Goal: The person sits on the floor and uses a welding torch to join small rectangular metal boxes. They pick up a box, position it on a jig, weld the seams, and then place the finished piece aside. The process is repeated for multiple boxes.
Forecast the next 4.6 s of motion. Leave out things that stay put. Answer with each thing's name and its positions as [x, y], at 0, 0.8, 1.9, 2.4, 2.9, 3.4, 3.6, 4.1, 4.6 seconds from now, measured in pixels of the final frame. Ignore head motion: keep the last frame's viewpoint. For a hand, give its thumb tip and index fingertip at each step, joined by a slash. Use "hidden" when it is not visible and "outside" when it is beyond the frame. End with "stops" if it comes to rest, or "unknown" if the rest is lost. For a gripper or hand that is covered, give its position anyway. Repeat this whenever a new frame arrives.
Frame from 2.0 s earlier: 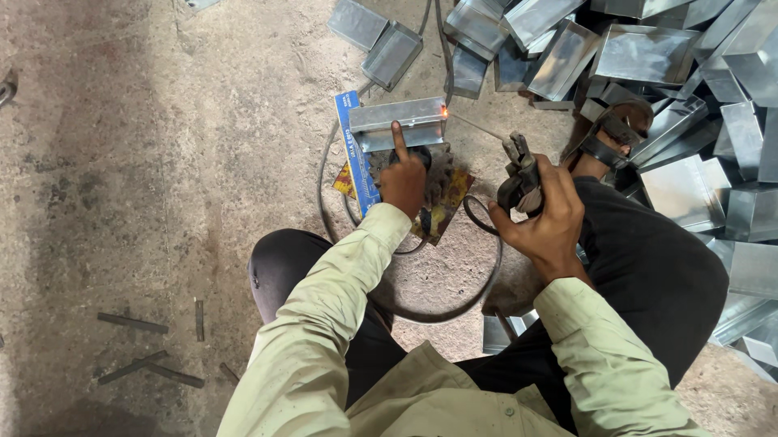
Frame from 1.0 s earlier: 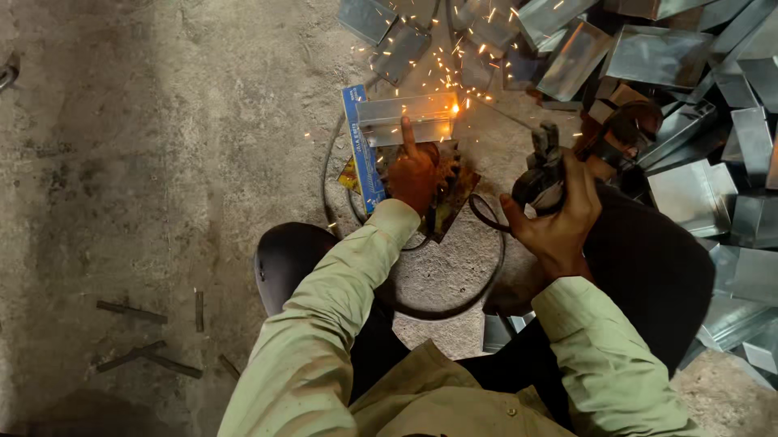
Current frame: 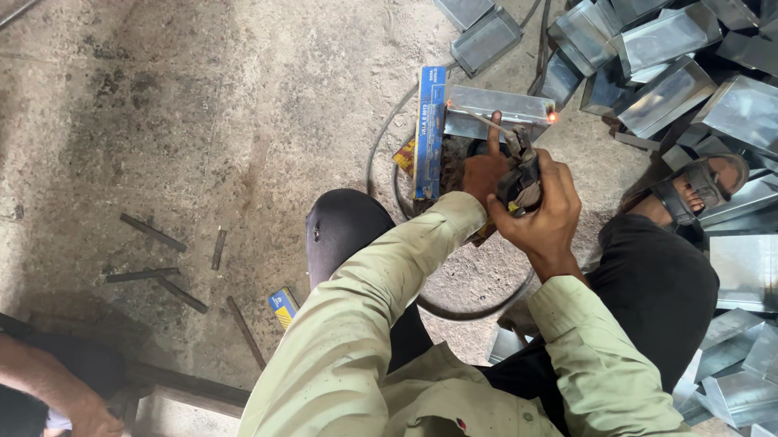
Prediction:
welding electrode holder with rod: [521, 177] [538, 160] outside outside outside [697, 200] [636, 205] [596, 195] [602, 199]
small rectangular metal box: hidden hidden hidden hidden [677, 67] [510, 135] [492, 135] [484, 126] [481, 134]
left hand: [513, 171]/[520, 135] [501, 167]/[503, 153] outside [738, 67]/[777, 0] [584, 98]/[591, 64] [441, 147]/[450, 112] [434, 149]/[443, 112] [461, 175]/[464, 143] [467, 183]/[466, 160]
right hand: [494, 196]/[535, 148] [507, 183]/[550, 141] outside outside outside [656, 202]/[720, 187] [590, 213]/[661, 189] [554, 209]/[621, 172] [559, 210]/[623, 177]

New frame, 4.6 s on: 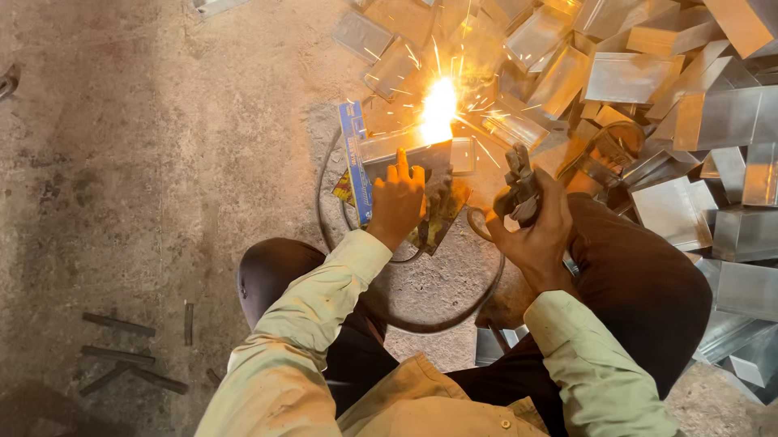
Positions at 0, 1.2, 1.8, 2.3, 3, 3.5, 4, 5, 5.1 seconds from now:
welding electrode holder with rod: [520, 189] [520, 190] [442, 212] [443, 213] [525, 176] [563, 165] [561, 168] [522, 192] [522, 192]
left hand: [417, 194]/[411, 174] [429, 233]/[427, 227] [452, 255]/[452, 252] [457, 257]/[459, 242] [454, 237]/[456, 215] [414, 156]/[415, 137] [396, 151]/[389, 141] [406, 182]/[403, 172] [408, 185]/[404, 177]
right hand: [489, 206]/[531, 168] [487, 209]/[529, 170] [422, 235]/[442, 186] [426, 235]/[444, 189] [492, 192]/[538, 156] [528, 181]/[579, 152] [526, 180]/[573, 154] [494, 211]/[535, 169] [496, 212]/[536, 169]

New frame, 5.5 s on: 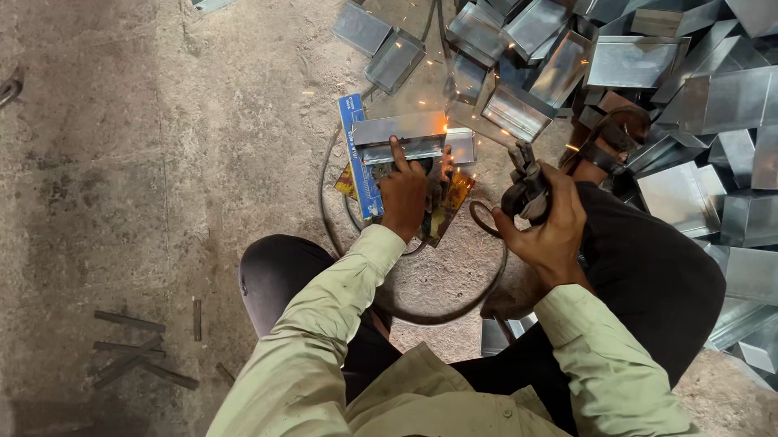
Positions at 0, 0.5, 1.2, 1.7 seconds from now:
welding electrode holder with rod: [526, 188] [521, 187] [539, 181] [492, 189]
small rectangular metal box: [400, 136] [400, 135] [398, 134] [387, 127]
left hand: [410, 182]/[405, 178] [410, 179]/[405, 179] [408, 176]/[406, 179] [407, 164]/[403, 166]
right hand: [499, 208]/[541, 165] [494, 206]/[533, 164] [507, 192]/[549, 160] [478, 216]/[498, 167]

